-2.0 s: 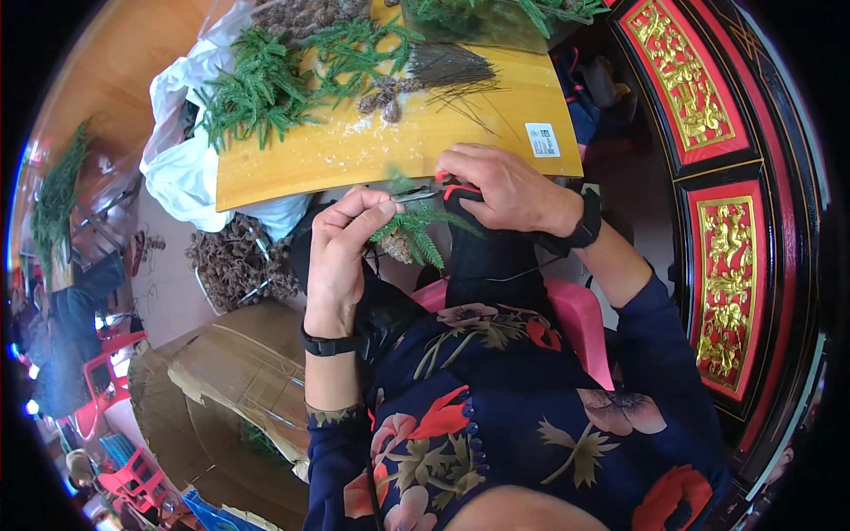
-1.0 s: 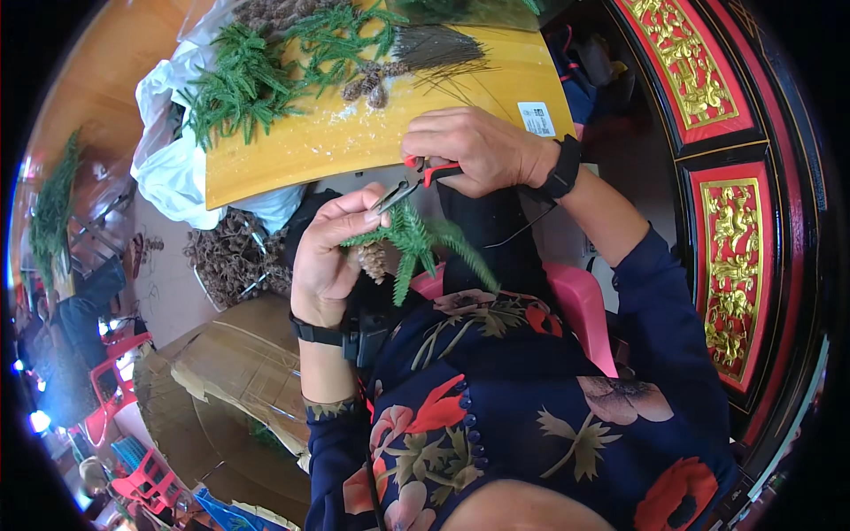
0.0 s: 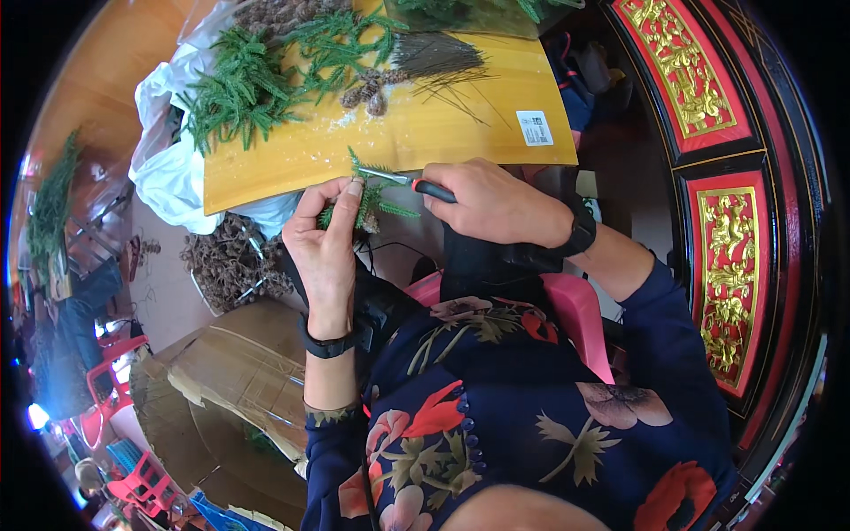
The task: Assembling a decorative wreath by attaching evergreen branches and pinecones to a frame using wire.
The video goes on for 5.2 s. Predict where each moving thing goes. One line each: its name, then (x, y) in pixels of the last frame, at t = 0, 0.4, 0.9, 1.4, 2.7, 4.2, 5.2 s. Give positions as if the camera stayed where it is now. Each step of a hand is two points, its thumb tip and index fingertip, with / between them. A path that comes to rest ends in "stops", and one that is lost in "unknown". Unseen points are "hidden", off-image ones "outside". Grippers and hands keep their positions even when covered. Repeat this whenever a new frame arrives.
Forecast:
red-handled pliers: (412, 183) (407, 187) (399, 187) (402, 180) (411, 187) (389, 143) (404, 179)
evergreen sprig with attached pinecone: (365, 203) (362, 199) (360, 194) (362, 193) (381, 204) (359, 186) (373, 199)
left hand: (355, 188)/(356, 184) (353, 188)/(350, 189) (350, 189)/(346, 189) (357, 189)/(352, 182) (359, 190)/(361, 184) (339, 183)/(339, 171) (352, 195)/(352, 176)
right hand: (428, 200)/(435, 190) (430, 205)/(442, 194) (417, 208)/(421, 197) (425, 197)/(434, 182) (423, 204)/(437, 188) (419, 147)/(421, 130) (440, 200)/(433, 188)

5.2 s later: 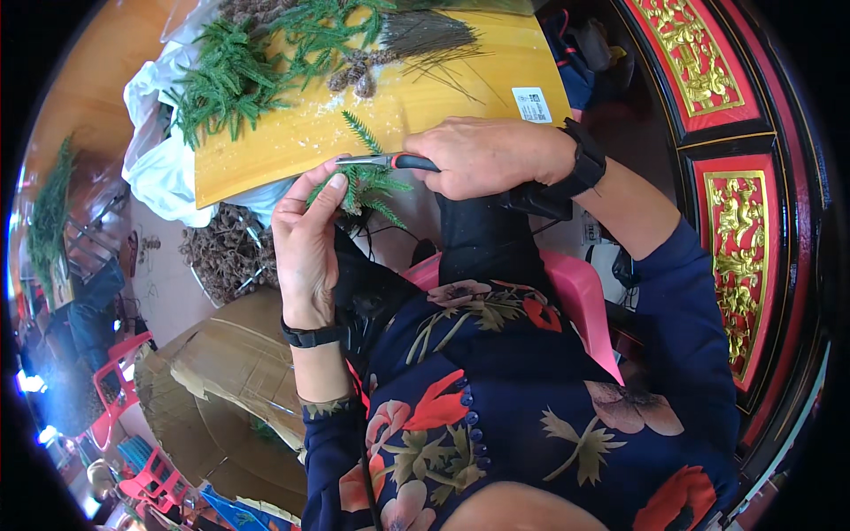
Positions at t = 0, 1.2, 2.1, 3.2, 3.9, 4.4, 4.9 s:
red-handled pliers: (394, 161) (395, 155) (394, 148) outside hidden hidden (615, 95)
left hand: (340, 180)/(340, 160) (334, 180)/(323, 150) (351, 180)/(330, 157) (362, 177)/(330, 147) (428, 250)/(431, 242) (331, 154)/(341, 142) (185, 210)/(186, 205)
right hand: (433, 181)/(425, 169) (418, 178)/(432, 161) (417, 162)/(430, 143) outside unknown

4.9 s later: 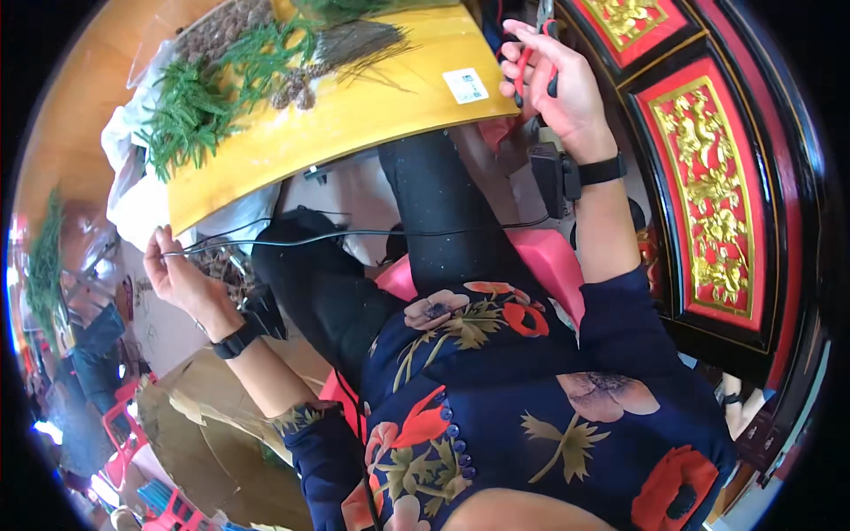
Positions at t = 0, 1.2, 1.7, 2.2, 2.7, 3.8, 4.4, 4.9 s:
red-handled pliers: (539, 53) (445, 58) (455, 56) stops
small brown pinecone: (304, 98) (297, 100) (289, 100) (264, 133) (315, 137) (310, 126) (390, 142) (355, 95)
thin piece of wire: hidden hidden hidden hidden (429, 87) (428, 123) hidden hidden
left hand: (159, 234)/(162, 231) (303, 117)/(297, 101) (296, 116)/(292, 104) (253, 139)/(257, 130) (300, 140)/(309, 129) (285, 129)/(299, 117) (372, 129)/(384, 124) (334, 100)/(351, 91)
right hand: (524, 31)/(505, 23) (445, 78)/(456, 46) (434, 92)/(433, 74) (445, 93)/(450, 95) (448, 109)/(453, 107) (461, 140)/(457, 123) (459, 135)/(458, 130) (447, 107)/(448, 103)

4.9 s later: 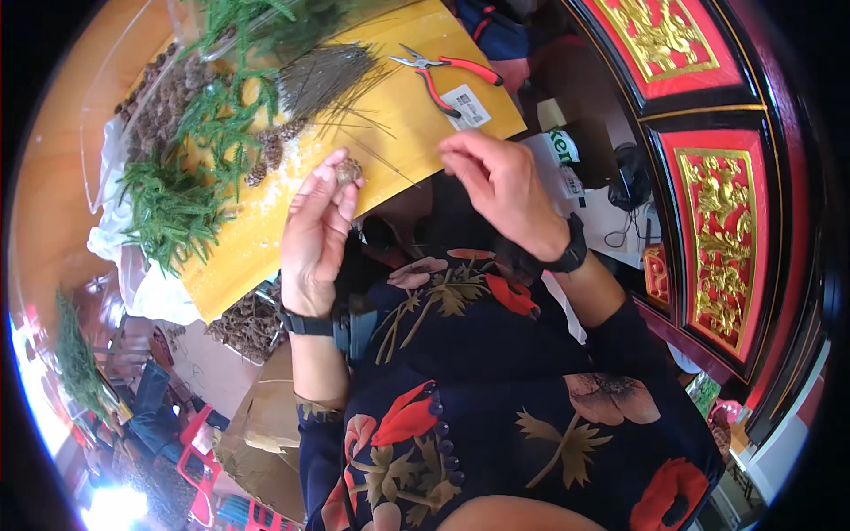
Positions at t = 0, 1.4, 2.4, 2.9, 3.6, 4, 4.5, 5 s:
small brown pinecone: (347, 171) (302, 222) (298, 247) (312, 254) (317, 260) (325, 254) (322, 252) (331, 265)
thin piece of wire: hidden hidden (278, 247) (287, 252) (299, 234) (310, 228) (322, 232) (329, 232)
left hand: (324, 175)/(337, 153) (282, 236)/(278, 209) (273, 256)/(275, 235) (282, 260)/(291, 245) (302, 251)/(297, 239) (312, 242)/(323, 235) (318, 240)/(329, 240) (323, 248)/(344, 261)
right hand: (449, 160)/(449, 155) (330, 229)/(327, 222) (332, 229)/(330, 228) (335, 216)/(332, 214) (319, 239)/(321, 237) (313, 233)/(313, 237) (337, 228)/(335, 227) (348, 241)/(335, 237)

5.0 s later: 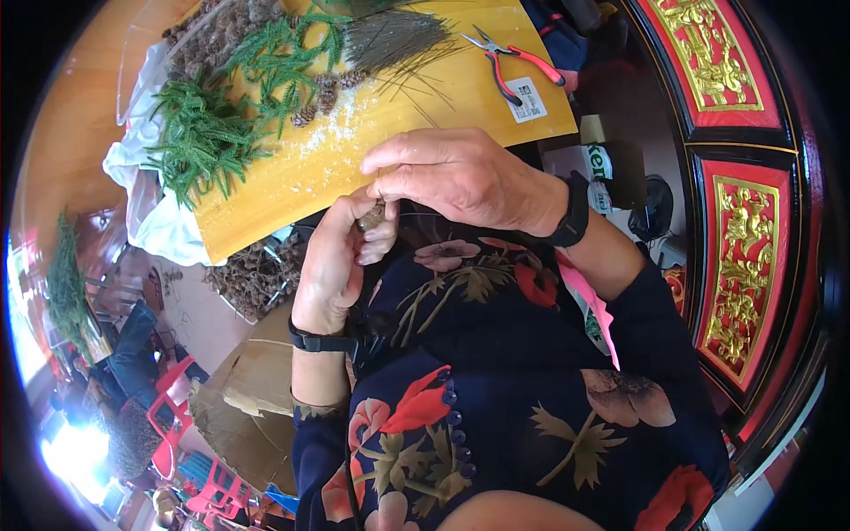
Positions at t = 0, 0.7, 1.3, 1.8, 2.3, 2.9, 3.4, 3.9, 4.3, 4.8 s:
small brown pinecone: (371, 215) (376, 198) (374, 214) (363, 188) (379, 185) (465, 176) (459, 173) (442, 155) (393, 145) (407, 150)
thin piece of wire: (378, 180) (387, 184) (370, 197) (376, 160) (381, 153) (479, 142) (469, 138) (449, 122) hidden hidden
green evergreen sprig: hidden hidden hidden hidden (253, 75) (271, 63) (264, 48) (300, 69) (323, 77) (366, 85)
left hand: (367, 196)/(385, 213) (382, 195)/(382, 187) (359, 200)/(380, 203) (376, 188)/(376, 177) (395, 188)/(384, 174) (255, 66)/(238, 72) (238, 52)/(234, 43) (270, 100)/(268, 84) (300, 131)/(284, 113) (291, 122)/(256, 97)
right hand: (399, 191)/(387, 183) (409, 179)/(402, 173) (400, 194)/(390, 186) (389, 166)/(389, 164) (388, 162)/(382, 166) (485, 153)/(481, 157) (478, 151)/(474, 155) (457, 133)/(452, 137) (409, 110)/(401, 111) (409, 130)/(414, 122)

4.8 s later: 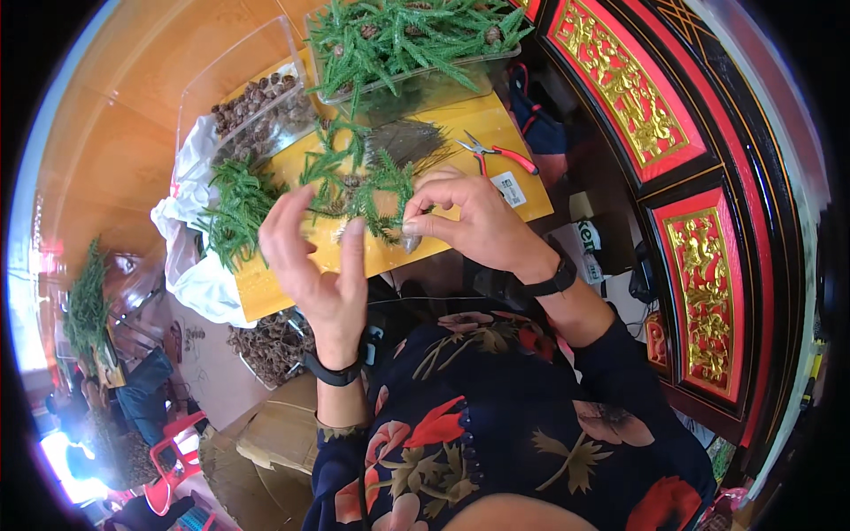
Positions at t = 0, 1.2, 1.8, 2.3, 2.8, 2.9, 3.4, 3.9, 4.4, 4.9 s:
small brown pinecone: (410, 240) (413, 248) (417, 258) hidden hidden hidden (404, 244) (404, 247) (405, 250) (408, 267)
green evergreen sprig: (381, 196) (386, 210) (400, 206) (409, 208) (412, 207) (411, 207) (410, 212) (410, 223) (395, 232) (402, 242)
left hand: (332, 217)/(310, 196) (364, 214)/(358, 203) (357, 217)/(361, 207) (379, 225)/(385, 213) (376, 223)/(385, 211) (378, 224)/(387, 211) (370, 225)/(379, 212) (398, 240)/(394, 226) (394, 237)/(389, 230) (397, 239)/(398, 237)
right hand: (412, 225)/(415, 219) (419, 243)/(425, 236) (417, 233)/(425, 228) (419, 225)/(431, 226) (418, 224)/(431, 225) (417, 228)/(429, 224) (410, 249)/(414, 231) (415, 254)/(421, 247) (417, 239)/(413, 217) (413, 225)/(409, 222)

